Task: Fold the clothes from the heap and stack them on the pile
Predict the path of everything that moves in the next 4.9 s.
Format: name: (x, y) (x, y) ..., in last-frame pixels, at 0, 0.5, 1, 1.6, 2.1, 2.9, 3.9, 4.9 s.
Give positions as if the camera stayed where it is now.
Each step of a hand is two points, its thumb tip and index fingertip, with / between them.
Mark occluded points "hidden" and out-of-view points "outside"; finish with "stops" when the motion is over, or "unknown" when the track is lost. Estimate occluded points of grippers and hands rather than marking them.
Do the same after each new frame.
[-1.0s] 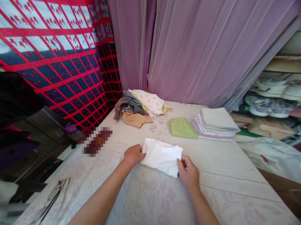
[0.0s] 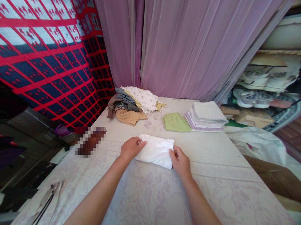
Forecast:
folded white shirt: (156, 151) (154, 150) (154, 150) (154, 149) (152, 150) (210, 105) (211, 109) (211, 111)
left hand: (144, 142)/(140, 144) (140, 139)/(141, 140) (140, 140)/(139, 132) (153, 151)/(151, 138) (142, 144)/(139, 146) (201, 103)/(189, 93) (182, 126)/(178, 124) (151, 143)/(152, 142)
right hand: (170, 150)/(170, 148) (169, 145)/(168, 144) (171, 145)/(170, 140) (158, 149)/(158, 141) (165, 154)/(167, 156) (227, 106)/(231, 101) (195, 106)/(197, 101) (174, 156)/(169, 152)

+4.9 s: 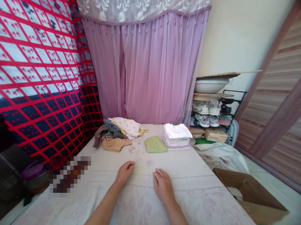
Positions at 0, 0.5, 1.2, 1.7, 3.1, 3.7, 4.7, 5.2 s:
dark red smartphone: (71, 175) (71, 175) (71, 175) (75, 176) (85, 168) (83, 167) (76, 168) (75, 170)
left hand: (135, 166)/(136, 165) (126, 179)/(127, 179) (111, 172)/(113, 168) (84, 171)/(78, 166) (85, 161)/(89, 161) (77, 160)/(89, 158) (84, 165)/(79, 161) (82, 168)/(77, 164)
right hand: (157, 178)/(153, 174) (161, 188)/(156, 184) (156, 176)/(154, 175) (148, 171)/(146, 171) (147, 172)/(145, 171) (148, 171)/(146, 171) (145, 169)/(144, 169) (129, 140)/(129, 135)

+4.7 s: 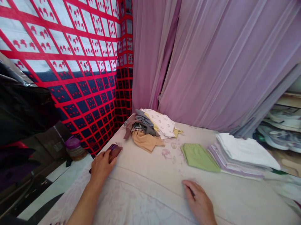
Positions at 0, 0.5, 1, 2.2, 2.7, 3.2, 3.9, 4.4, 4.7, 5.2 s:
pale pink patterned long-sleeve shirt: (161, 123) (161, 120) (161, 121) (169, 172) (179, 178) (174, 181) (192, 179) (198, 167) (194, 161) (188, 160)
left hand: (114, 157)/(109, 150) (112, 158)/(107, 152) (119, 159)/(122, 150) (147, 156)/(145, 156) (175, 216)/(170, 218) (167, 207)/(162, 209) (157, 144)/(152, 146) (156, 132)/(149, 132) (162, 121)/(153, 122) (151, 113)/(148, 111)
right hand: (186, 186)/(182, 183) (162, 138)/(161, 133) (168, 130)/(165, 128) (192, 187)/(189, 185) (200, 184)/(192, 177) (186, 169)/(183, 155) (229, 169)/(222, 158) (271, 133)/(259, 128) (270, 128)/(265, 133) (274, 129)/(270, 133)

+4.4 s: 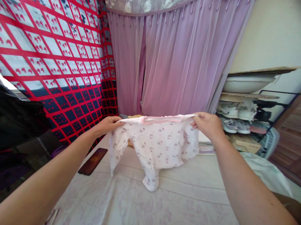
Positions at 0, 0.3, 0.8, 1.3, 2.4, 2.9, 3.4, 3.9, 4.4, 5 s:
pale pink patterned long-sleeve shirt: (155, 144) (151, 140) (145, 138) (138, 133) (150, 158) (149, 166) (150, 166) (152, 167) (151, 168) (145, 163)
left hand: (127, 125)/(124, 126) (127, 116)/(125, 119) (120, 112)/(120, 111) (112, 98)/(111, 98) (119, 130)/(119, 131) (118, 152)/(115, 150) (109, 163)/(110, 160) (127, 153)/(126, 152) (132, 150)/(131, 146) (134, 132)/(133, 135)
right hand: (194, 117)/(191, 116) (190, 114)/(191, 118) (185, 113)/(187, 117) (170, 110)/(170, 112) (159, 115)/(158, 113) (178, 162)/(179, 160) (183, 164)/(183, 166) (182, 164)/(182, 167) (170, 145)/(171, 140) (166, 130)/(166, 128)

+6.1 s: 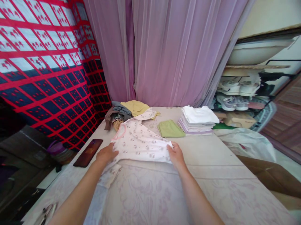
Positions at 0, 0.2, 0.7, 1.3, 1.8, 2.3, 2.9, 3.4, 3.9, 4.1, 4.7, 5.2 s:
pale pink patterned long-sleeve shirt: (140, 144) (151, 143) (154, 162) (152, 159) (155, 160) (153, 158) (154, 159) (152, 160) (149, 160) (149, 160) (152, 158) (151, 156)
left hand: (118, 151)/(113, 145) (127, 156)/(130, 151) (131, 136)/(129, 133) (125, 128)/(126, 132) (129, 131)/(127, 127) (129, 124)/(129, 124) (144, 141)/(145, 135) (145, 143)/(145, 136) (146, 143)/(145, 136) (146, 144)/(145, 136) (144, 143)/(144, 136) (131, 155)/(131, 152)
right hand: (168, 144)/(167, 141) (185, 137)/(185, 130) (180, 141)/(180, 138) (172, 138)/(170, 140) (180, 139)/(176, 136) (168, 144)/(168, 139) (170, 132)/(169, 129) (163, 128)/(160, 125) (142, 119)/(142, 119) (140, 124)/(139, 119) (165, 140)/(165, 133) (165, 152)/(162, 148)

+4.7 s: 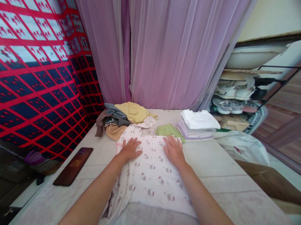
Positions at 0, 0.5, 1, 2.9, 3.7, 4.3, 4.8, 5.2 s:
pale pink patterned long-sleeve shirt: (150, 169) (149, 168) (148, 167) (148, 157) (150, 159) stops
left hand: (141, 151)/(140, 143) (126, 169)/(127, 164) (96, 213)/(109, 193) (111, 161)/(114, 162) (112, 170)/(111, 173) (111, 171)/(111, 172) (110, 171)/(111, 168) (111, 172)/(109, 175)
right hand: (164, 147)/(163, 140) (165, 163)/(161, 157) (161, 169)/(156, 167) (146, 155)/(145, 146) (141, 171)/(138, 164) (142, 185)/(137, 171) (155, 197)/(147, 185) (183, 203)/(174, 201)

